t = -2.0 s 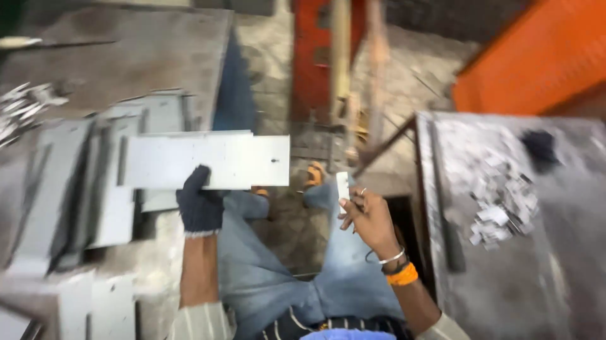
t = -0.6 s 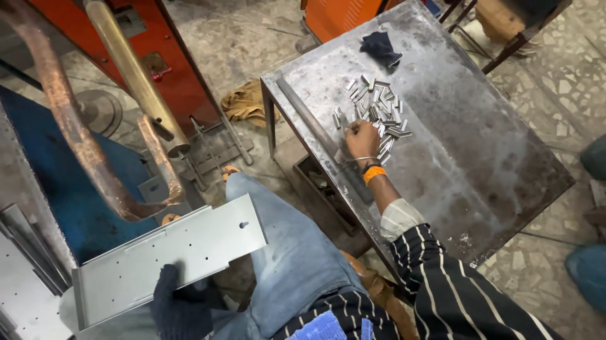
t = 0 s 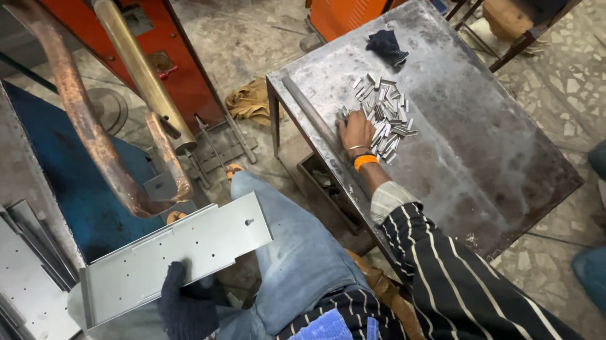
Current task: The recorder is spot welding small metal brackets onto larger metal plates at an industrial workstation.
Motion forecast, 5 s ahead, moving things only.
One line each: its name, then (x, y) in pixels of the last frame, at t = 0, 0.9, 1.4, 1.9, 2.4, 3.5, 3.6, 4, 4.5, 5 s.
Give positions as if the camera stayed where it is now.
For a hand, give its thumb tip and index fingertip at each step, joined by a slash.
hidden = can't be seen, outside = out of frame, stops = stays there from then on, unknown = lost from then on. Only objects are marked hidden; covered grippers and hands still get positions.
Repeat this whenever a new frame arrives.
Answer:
grey perforated metal plate: (175, 260) (163, 263) (128, 312) outside outside outside outside outside outside outside
flat metal strip tool: hidden hidden (252, 206) (264, 202) (215, 207) (186, 227) (184, 225) (190, 235) (171, 256) outside
small metal bracket: (345, 113) (344, 118) (239, 204) (249, 192) (202, 200) (166, 216) (163, 214) (195, 198) (165, 230) hidden
left hand: (175, 267)/(184, 252) (186, 267)/(180, 255) (199, 260)/(167, 242) (187, 281)/(146, 259) (160, 298)/(147, 285) (88, 290)/(90, 276) (86, 288)/(92, 273) (94, 286)/(102, 269) (82, 324)/(59, 316) outside
right hand: (339, 120)/(348, 120) (346, 125)/(349, 122) (247, 211)/(247, 200) (261, 203)/(271, 183) (213, 216)/(218, 201) (169, 230)/(198, 232) (170, 231)/(199, 233) (176, 238)/(201, 239) (156, 268)/(181, 255) outside

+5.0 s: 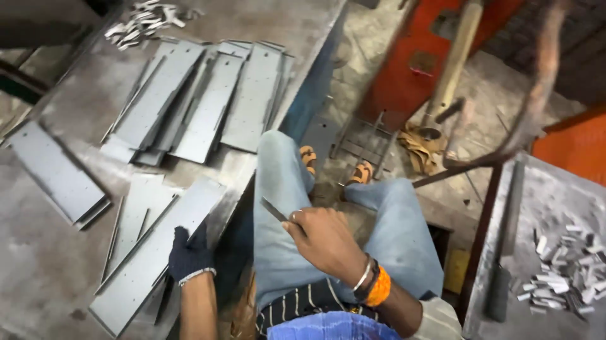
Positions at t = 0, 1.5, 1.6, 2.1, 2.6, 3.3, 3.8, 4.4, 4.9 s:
grey perforated metal plate: (158, 255) (159, 221) (159, 221) (159, 221) hidden hidden hidden hidden hidden
grey perforated metal plate: (208, 109) (202, 110) (201, 115) (267, 97) (436, 179) (473, 209) (461, 204) (458, 208) (454, 206)
flat metal strip tool: (278, 213) (306, 185) (305, 182) (383, 165) hidden hidden hidden hidden hidden
left hand: (175, 229)/(180, 222) (210, 111)/(218, 99) (209, 114)/(216, 102) (246, 120)/(253, 108) (361, 180)/(367, 178) (377, 216)/(390, 208) (374, 209)/(384, 201) (373, 210)/(381, 204) (371, 199)/(377, 199)
right hand: (284, 225)/(298, 232) (312, 195)/(324, 207) (312, 193)/(324, 204) (384, 182)/(380, 181) (523, 252)/(520, 254) (550, 238)/(562, 243) (547, 254)/(551, 256) (544, 249)/(544, 252) (565, 253)/(565, 256)

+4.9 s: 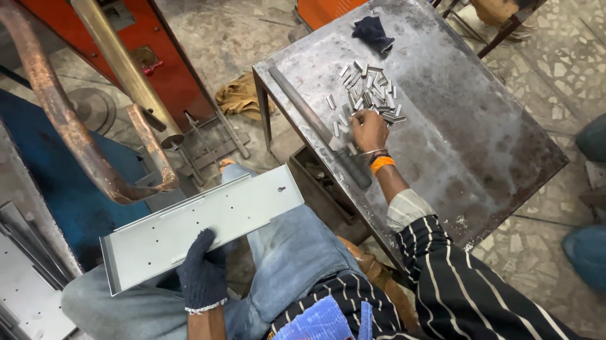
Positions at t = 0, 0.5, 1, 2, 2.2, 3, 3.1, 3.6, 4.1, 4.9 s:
grey perforated metal plate: (201, 228) (201, 229) (200, 231) (154, 274) (149, 279) outside outside outside outside outside
flat metal strip tool: hidden hidden hidden hidden (288, 171) (199, 219) (191, 219) (182, 207) (182, 212) (139, 286)
small metal bracket: hidden hidden (342, 121) (257, 179) (265, 166) (175, 207) (170, 209) (158, 194) (172, 180) hidden
left hand: (201, 245)/(207, 237) (201, 244)/(206, 236) (203, 240)/(205, 232) (208, 250)/(187, 232) (208, 261)/(191, 245) (131, 301)/(129, 286) (127, 301)/(129, 285) (120, 280)/(117, 268) (82, 279)/(87, 265) outside
right hand: (350, 118)/(353, 118) (348, 131)/(351, 131) (341, 130)/(346, 127) (268, 183)/(272, 172) (277, 172)/(291, 149) (181, 218)/(190, 215) (177, 219)/(187, 214) (171, 213)/(187, 209) (173, 221)/(184, 212) (157, 310)/(174, 303)

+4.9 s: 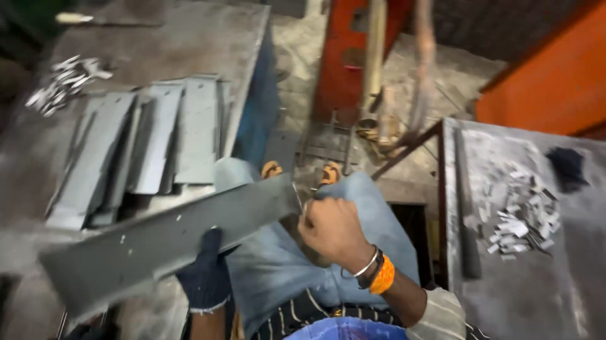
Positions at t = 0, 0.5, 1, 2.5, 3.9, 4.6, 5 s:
grey perforated metal plate: (170, 244) outside (79, 335) hidden hidden hidden hidden
grey perforated metal plate: (95, 156) (95, 156) (95, 156) (339, 195) (317, 192) (266, 172) (253, 180)
flat metal strip tool: (299, 200) (235, 249) (256, 235) hidden (446, 195) (406, 173) (397, 183)
small metal bracket: hidden hidden hidden hidden (437, 183) (398, 156) (389, 170)
left hand: (209, 232)/(188, 221) (145, 303)/(151, 299) (102, 188)/(115, 184) (325, 197)/(325, 190) (318, 225)/(327, 207) (276, 207)/(276, 187) (256, 201)/(261, 193)
right hand: (300, 225)/(311, 230) (241, 266)/(256, 265) (260, 252)/(273, 248) (477, 221)/(473, 223) (440, 192)/(461, 185) (398, 170)/(404, 167) (390, 177)/(396, 167)

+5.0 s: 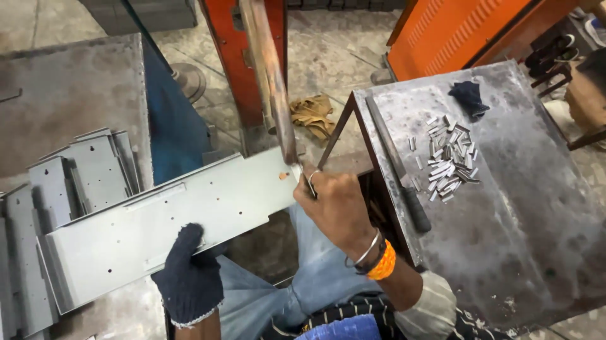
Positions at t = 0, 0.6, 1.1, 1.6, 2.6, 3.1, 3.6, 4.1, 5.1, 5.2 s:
grey perforated metal plate: (170, 227) (159, 206) (148, 206) outside outside stops
grey perforated metal plate: (26, 260) (26, 260) (26, 260) (26, 260) (26, 260) (26, 260) outside (89, 234) (287, 190) (283, 189)
flat metal strip tool: (308, 182) (298, 173) (227, 211) (172, 241) (137, 311) (154, 262) (167, 253) (260, 173) hidden hidden
small metal bracket: (295, 172) (283, 156) (282, 149) hidden hidden hidden hidden hidden hidden hidden
left hand: (191, 242)/(194, 231) (174, 208)/(178, 197) (168, 212)/(169, 197) (146, 312)/(133, 308) outside/(134, 338) (1, 272)/(26, 257) (43, 265)/(37, 266) (151, 239)/(150, 231) (243, 215)/(244, 205) (236, 208)/(239, 200)
right hand: (298, 179)/(302, 167) (290, 172)/(294, 169) (285, 181)/(287, 164) (189, 258)/(203, 254) (155, 323)/(179, 306) (169, 271)/(172, 278) (182, 259)/(182, 259) (264, 185)/(265, 189) (421, 153)/(423, 154) (417, 152)/(422, 153)

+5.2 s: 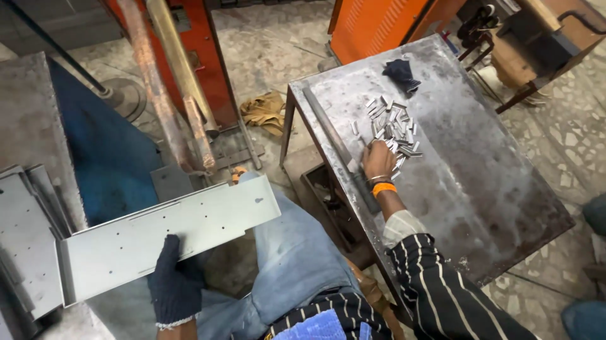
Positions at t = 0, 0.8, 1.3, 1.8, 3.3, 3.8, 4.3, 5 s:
grey perforated metal plate: (170, 240) (141, 266) (65, 274) (38, 286) outside outside outside outside
flat metal strip tool: hidden (269, 189) (240, 187) (228, 195) (165, 227) outside (114, 316) (132, 275)
small metal bracket: (364, 143) (255, 178) (222, 171) (212, 183) (164, 215) hidden hidden hidden
left hand: (171, 241)/(176, 230) (198, 274)/(185, 259) (154, 266)/(140, 254) (149, 276)/(125, 263) (111, 283)/(99, 273) outside (70, 322)/(79, 318) (29, 265)/(37, 244)
right hand: (364, 148)/(370, 148) (263, 189)/(273, 183) (228, 184)/(232, 167) (216, 193)/(228, 193) (165, 243)/(191, 241) outside (117, 331)/(144, 319) (137, 292)/(165, 286)

